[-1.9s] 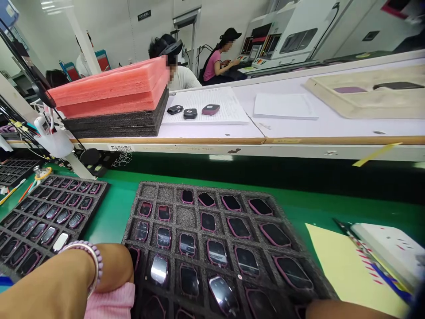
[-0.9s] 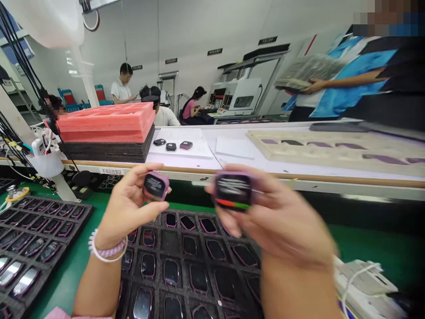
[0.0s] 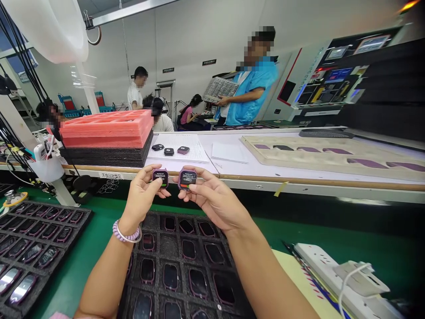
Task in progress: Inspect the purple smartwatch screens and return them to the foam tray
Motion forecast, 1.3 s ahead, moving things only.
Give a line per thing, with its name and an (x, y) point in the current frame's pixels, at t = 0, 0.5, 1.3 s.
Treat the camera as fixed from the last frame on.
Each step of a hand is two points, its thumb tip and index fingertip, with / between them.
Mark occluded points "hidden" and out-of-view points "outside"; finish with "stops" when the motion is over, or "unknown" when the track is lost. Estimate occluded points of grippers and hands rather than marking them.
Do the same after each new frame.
purple smartwatch: (161, 177) (158, 176) (206, 282)
purple smartwatch: (188, 178) (196, 175) (197, 176)
left hand: (166, 177)/(161, 166) (171, 185)/(158, 161) (221, 306)/(224, 235)
right hand: (185, 185)/(183, 170) (194, 180)/(194, 165) (195, 179)/(194, 166)

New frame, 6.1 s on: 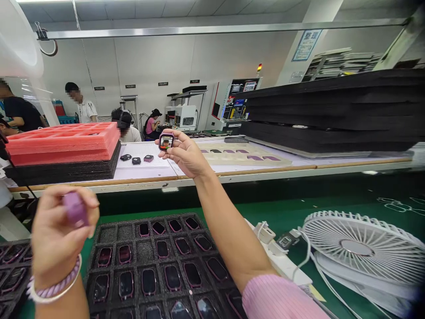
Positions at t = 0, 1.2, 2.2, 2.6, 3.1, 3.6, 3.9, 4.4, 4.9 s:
purple smartwatch: hidden (131, 186) (135, 185) (135, 186) (135, 186) (127, 163) (122, 143) (123, 164) (126, 183)
purple smartwatch: (166, 142) (155, 179) (158, 179) (158, 179) (157, 179) (159, 178) (162, 178) (160, 180) (158, 181)
right hand: (167, 152)/(164, 133) (156, 190)/(153, 170) (157, 187)/(155, 169) (157, 186)/(155, 170) (155, 186)/(153, 171) (157, 185)/(156, 170) (161, 186)/(158, 168) (159, 185)/(156, 168) (156, 187)/(153, 171)

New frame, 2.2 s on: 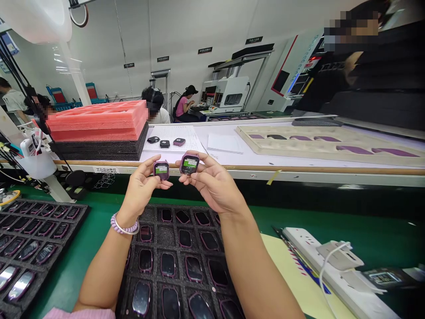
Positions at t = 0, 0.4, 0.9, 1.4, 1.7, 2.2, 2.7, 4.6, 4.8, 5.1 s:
purple smartwatch: (161, 169) (162, 170) (162, 170) (155, 144) (150, 120) (151, 144) (152, 166) hidden (116, 157) (146, 168)
purple smartwatch: (190, 165) (190, 165) (188, 165) (192, 164) (197, 164) (194, 166) (190, 167) (193, 167) (201, 167) (211, 167)
left hand: (164, 175)/(160, 156) (163, 174)/(161, 156) (162, 177)/(161, 156) (159, 154)/(153, 130) (158, 132)/(150, 103) (160, 151)/(149, 126) (161, 170)/(154, 153) unknown

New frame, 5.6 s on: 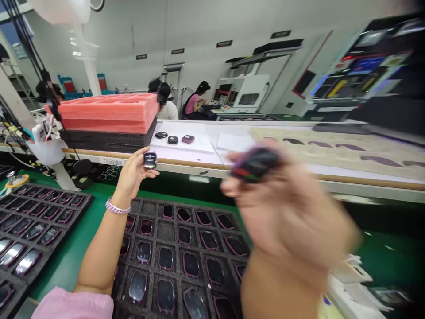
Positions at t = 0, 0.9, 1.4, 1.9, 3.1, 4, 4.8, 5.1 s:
purple smartwatch: (150, 159) (150, 161) (151, 161) (156, 160) (169, 167) stops
purple smartwatch: (256, 165) hidden hidden (230, 162) (190, 168) stops
left hand: (146, 154)/(150, 149) (145, 154)/(149, 149) (146, 154)/(149, 149) (161, 167)/(157, 147) (172, 175)/(170, 153) stops

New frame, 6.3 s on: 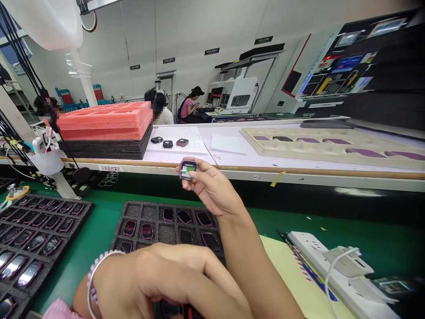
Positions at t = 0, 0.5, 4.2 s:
purple smartwatch: (181, 312) (171, 182) (132, 186)
right hand: (186, 173)/(184, 161) (186, 172)/(184, 161) (192, 162)/(183, 162)

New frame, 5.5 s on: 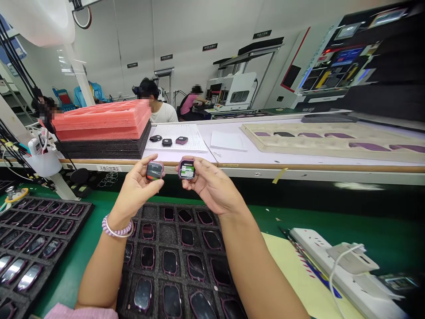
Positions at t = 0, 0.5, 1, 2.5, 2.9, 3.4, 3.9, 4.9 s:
purple smartwatch: (155, 170) (159, 182) (168, 210) hidden (146, 166) (151, 166) (157, 168) (158, 173)

